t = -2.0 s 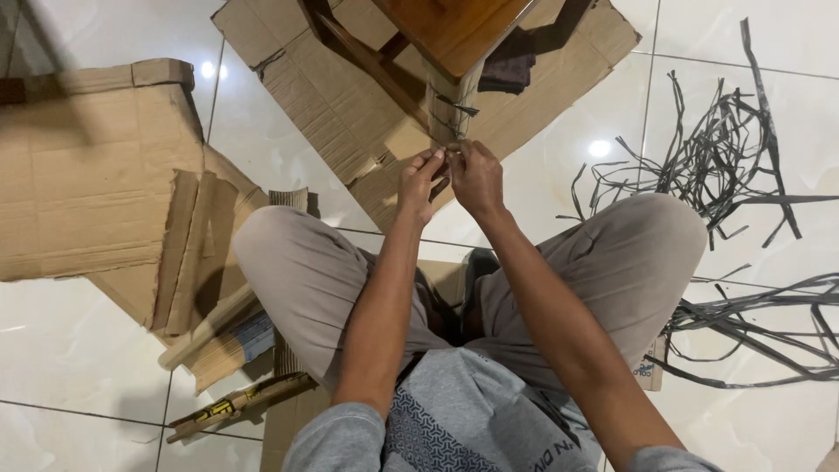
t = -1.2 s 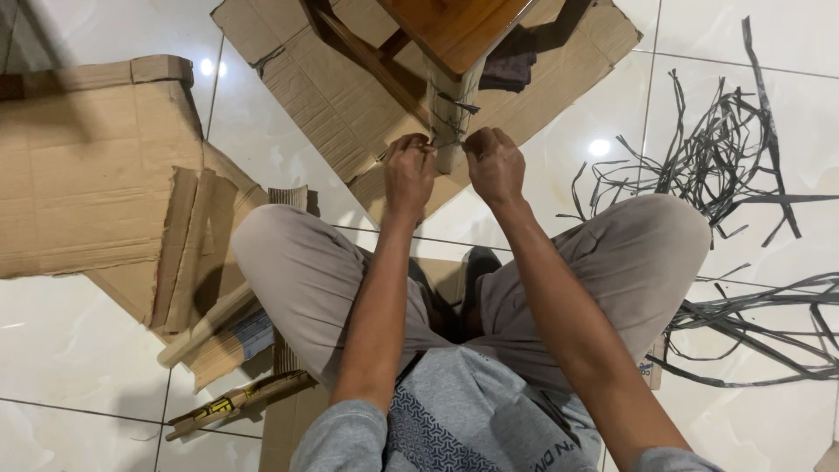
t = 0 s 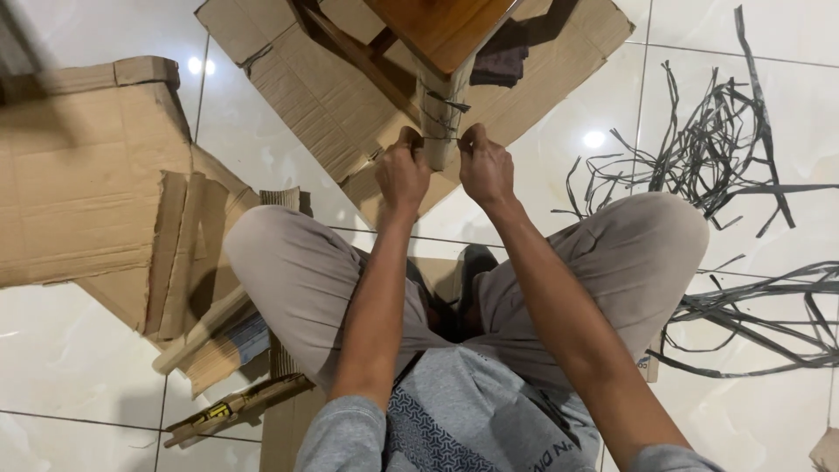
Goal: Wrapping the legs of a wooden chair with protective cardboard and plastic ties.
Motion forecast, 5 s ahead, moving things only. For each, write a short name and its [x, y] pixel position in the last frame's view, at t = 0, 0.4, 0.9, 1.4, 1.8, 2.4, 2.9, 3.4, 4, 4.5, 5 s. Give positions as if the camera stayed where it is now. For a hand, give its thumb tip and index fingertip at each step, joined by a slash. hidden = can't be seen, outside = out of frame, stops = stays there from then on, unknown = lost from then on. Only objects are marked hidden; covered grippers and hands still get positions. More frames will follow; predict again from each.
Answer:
black plastic tie: [440, 139] [442, 138] [441, 144] [433, 154] [432, 153] [440, 151] stops
left hand: [419, 149]/[419, 144] [419, 152]/[417, 143] [421, 159]/[428, 161] [424, 168]/[427, 167] [405, 144]/[427, 152] [439, 150]/[441, 152] [438, 151]/[439, 150] [434, 152]/[437, 153] [435, 155]/[435, 158] [424, 146]/[425, 144] [428, 139]/[431, 138]
right hand: [464, 147]/[466, 142] [462, 136]/[467, 135] [455, 156]/[457, 154] [442, 164]/[433, 154] [444, 157]/[442, 155] [444, 160]/[441, 154] [446, 155]/[452, 150] [444, 156]/[443, 151] [442, 156]/[436, 154] [443, 161]/[445, 160] [445, 164]/[444, 167]

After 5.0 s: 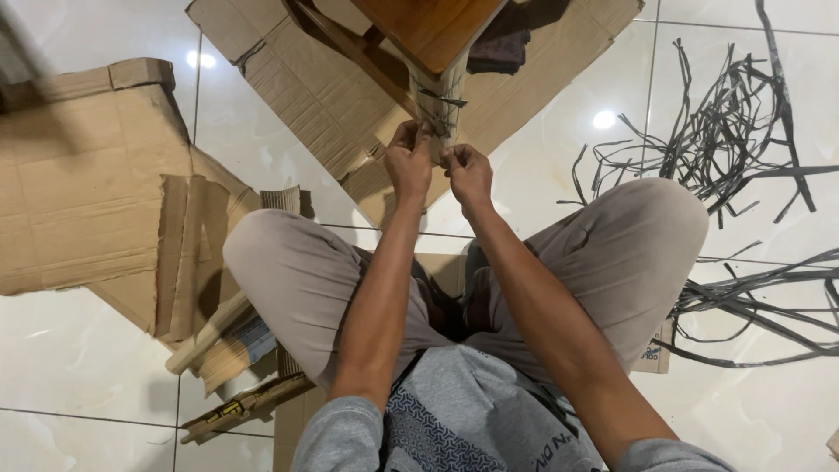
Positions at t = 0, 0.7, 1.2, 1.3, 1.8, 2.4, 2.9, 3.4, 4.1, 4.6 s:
black plastic tie: [575, 176] [575, 176] [575, 176] [575, 176] [575, 176] [575, 176] [575, 176] [575, 176] [579, 181] [521, 186]
left hand: [424, 128]/[428, 127] [435, 149]/[437, 152] [434, 142]/[430, 140] [434, 141]/[430, 138] [434, 142]/[429, 135] [434, 140]/[427, 138] [442, 148]/[432, 149] [491, 192]/[485, 189] [513, 209]/[508, 203] [510, 173]/[510, 179]
right hand: [444, 152]/[443, 156] [440, 166]/[439, 168] [440, 168]/[439, 170] [440, 169]/[439, 170] [438, 171]/[438, 171] [441, 177]/[442, 177] [473, 190]/[475, 189] [515, 197]/[521, 193] [566, 198]/[564, 195] [529, 187]/[523, 181]

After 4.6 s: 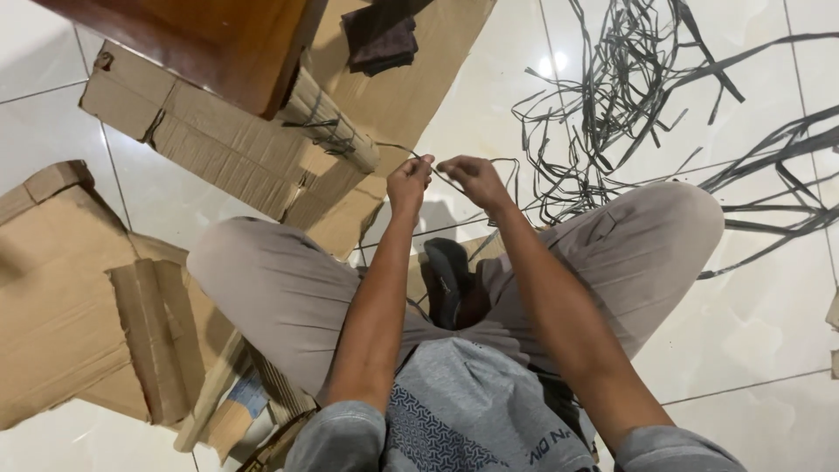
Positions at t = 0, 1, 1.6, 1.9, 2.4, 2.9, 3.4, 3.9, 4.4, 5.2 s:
black plastic tie: [438, 172] [442, 119] [359, 109] [376, 107] [379, 121] [374, 127] [375, 124] [366, 138] [373, 152] [370, 157]
left hand: [428, 162]/[431, 167] [335, 168]/[331, 165] [335, 162]/[317, 135] [318, 157]/[302, 139] [334, 160]/[302, 133] [337, 151]/[311, 126] [328, 144]/[333, 147] [339, 161]/[342, 168] [353, 170]/[357, 176] [359, 177]/[358, 175]
right hand: [445, 170]/[440, 166] [442, 122]/[445, 130] [362, 113]/[360, 112] [362, 93]/[361, 95] [355, 99]/[369, 104] [354, 123]/[367, 124] [365, 116]/[369, 119] [370, 137]/[373, 142] [372, 162]/[372, 164] [371, 171]/[378, 174]

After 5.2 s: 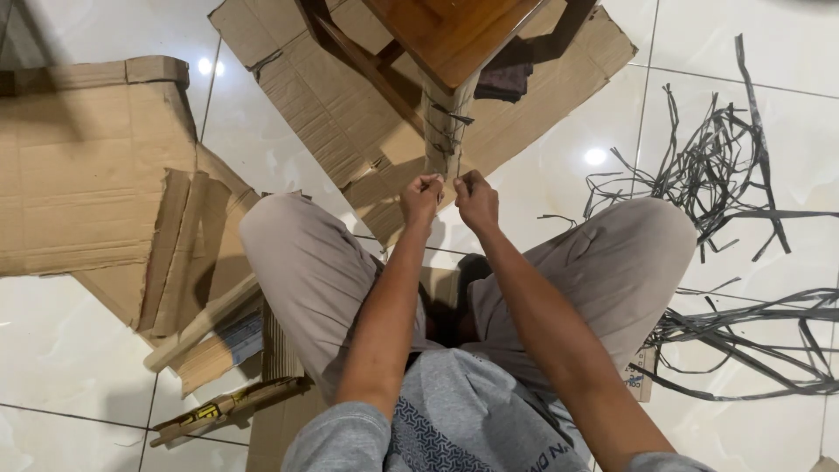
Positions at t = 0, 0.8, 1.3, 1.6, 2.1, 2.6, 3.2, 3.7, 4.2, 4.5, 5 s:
black plastic tie: [458, 168] [450, 182] [452, 180] [448, 180] [444, 181] [438, 177] [440, 174] [443, 173] [439, 173] [440, 172] [443, 166]
right hand: [457, 181]/[460, 185] [450, 199]/[448, 201] [453, 192]/[456, 186] [451, 188]/[452, 183] [452, 182]/[445, 179] [448, 182]/[443, 179] [445, 178]/[446, 177] [447, 178]/[449, 170] [445, 182]/[442, 178] [451, 177]/[453, 170] [457, 169]/[464, 168]

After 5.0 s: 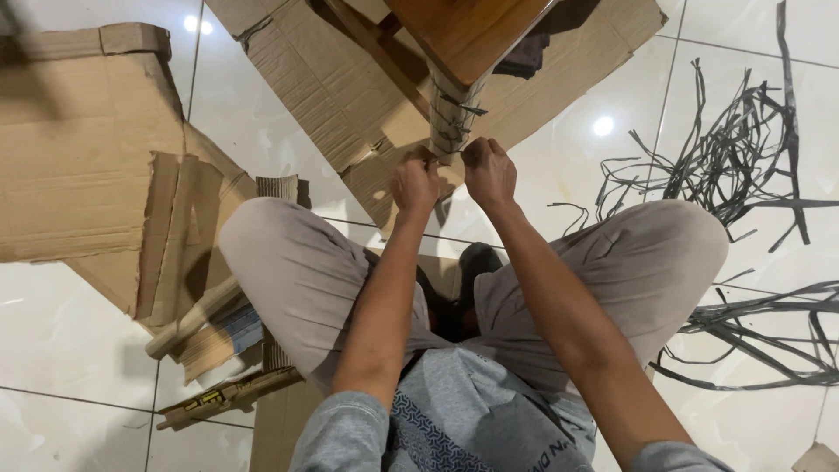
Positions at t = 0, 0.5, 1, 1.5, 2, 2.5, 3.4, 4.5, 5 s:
left hand: [435, 162]/[429, 159] [418, 145]/[424, 162] [422, 164]/[430, 160] [430, 170]/[440, 161] [435, 179]/[446, 174] [437, 162]/[443, 168] [445, 165]/[444, 165] [442, 165]/[448, 173] [447, 170]/[447, 173]
right hand: [465, 157]/[472, 156] [470, 154]/[475, 151] [470, 157]/[472, 151] [454, 159]/[456, 158] [452, 168]/[450, 163] [454, 167]/[453, 164] [454, 165]/[461, 163] [451, 166]/[453, 163] [456, 163]/[454, 167]

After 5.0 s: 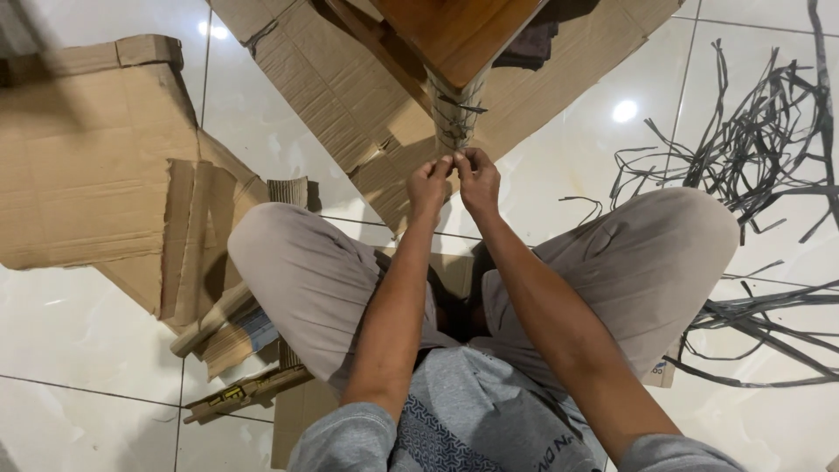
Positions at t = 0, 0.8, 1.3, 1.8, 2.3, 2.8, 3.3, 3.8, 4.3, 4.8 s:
thin black plastic tie: [589, 199] [589, 199] [589, 199] [589, 199] [589, 199] [589, 199] [589, 199] [589, 199] [589, 199] [556, 181]
left hand: [448, 159]/[448, 163] [449, 158]/[439, 161] [439, 156]/[436, 149] [433, 147]/[438, 163] [457, 158]/[453, 158] [445, 156]/[440, 160] [440, 159]/[438, 165] [464, 180]/[458, 180] [500, 190]/[498, 191] [521, 196]/[517, 194]
right hand: [457, 152]/[455, 157] [457, 155]/[456, 159] [454, 160]/[457, 161] [459, 164]/[461, 172] [459, 167]/[462, 174] [455, 174]/[456, 178] [450, 198]/[454, 199] [475, 207]/[478, 203] [540, 213]/[550, 208] [533, 205]/[532, 196]

